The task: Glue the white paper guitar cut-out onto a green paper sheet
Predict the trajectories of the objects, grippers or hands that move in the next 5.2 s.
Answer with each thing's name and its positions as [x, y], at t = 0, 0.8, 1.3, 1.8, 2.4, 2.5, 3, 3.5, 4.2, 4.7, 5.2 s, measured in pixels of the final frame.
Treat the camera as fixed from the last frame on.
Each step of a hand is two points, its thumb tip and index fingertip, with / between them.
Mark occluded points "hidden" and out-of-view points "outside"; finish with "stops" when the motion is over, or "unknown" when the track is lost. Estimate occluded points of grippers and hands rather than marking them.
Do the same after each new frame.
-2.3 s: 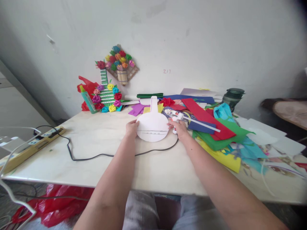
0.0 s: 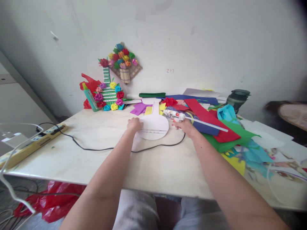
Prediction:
white hot glue gun: [177, 117] [169, 116] [165, 118] [169, 116] [170, 116] [170, 117] [165, 121] [163, 121] stops
right hand: [172, 122]/[172, 121] [170, 125]/[171, 123] [169, 129]/[170, 126] [171, 125]/[172, 122] [173, 126]/[174, 123] [173, 126]/[174, 123] [168, 130]/[169, 126] stops

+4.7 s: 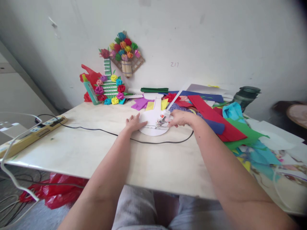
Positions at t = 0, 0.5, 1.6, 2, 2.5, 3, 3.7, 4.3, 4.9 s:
white hot glue gun: [165, 118] [164, 118] [164, 118] [163, 118] [162, 118] [161, 118] [160, 117] [162, 118] [169, 113]
right hand: [168, 127]/[169, 123] [168, 127]/[169, 123] [168, 129]/[169, 124] [167, 129]/[169, 124] [167, 129]/[170, 125] [168, 128]/[172, 127] [167, 128]/[171, 126] [165, 129]/[168, 124] [171, 125]/[176, 121]

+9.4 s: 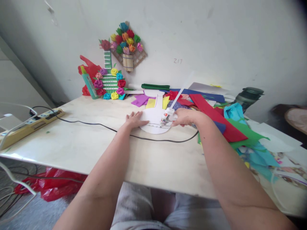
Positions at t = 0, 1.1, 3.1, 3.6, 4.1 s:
white hot glue gun: [168, 115] [168, 116] [166, 112] [162, 115] [162, 115]
right hand: [172, 126]/[177, 124] [173, 127]/[178, 126] [168, 123]/[172, 119] [165, 126]/[168, 122] [164, 126]/[168, 122]

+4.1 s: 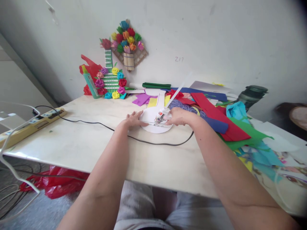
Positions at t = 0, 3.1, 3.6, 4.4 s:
white hot glue gun: [164, 114] [160, 114] [160, 114] [164, 107]
right hand: [166, 125]/[169, 121] [164, 123]/[169, 121] [164, 123]/[168, 121] [164, 119]/[168, 115]

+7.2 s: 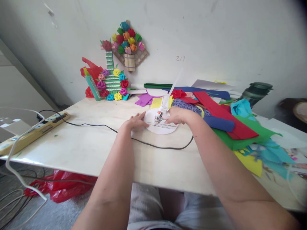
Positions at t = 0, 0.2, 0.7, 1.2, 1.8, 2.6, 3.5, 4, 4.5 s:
white paper guitar cut-out: [161, 119] [161, 119] [161, 120] [161, 120] [162, 115] [159, 102] stops
white hot glue gun: [162, 114] [162, 114] [159, 113] [160, 113] [165, 112] [190, 92] [185, 109] stops
right hand: [166, 125]/[170, 122] [166, 125]/[170, 121] [165, 123]/[168, 119] [165, 123]/[167, 118] [169, 123]/[169, 118] [181, 101]/[183, 103] [175, 110]/[178, 110] [174, 112]/[178, 109] [173, 112]/[179, 110]

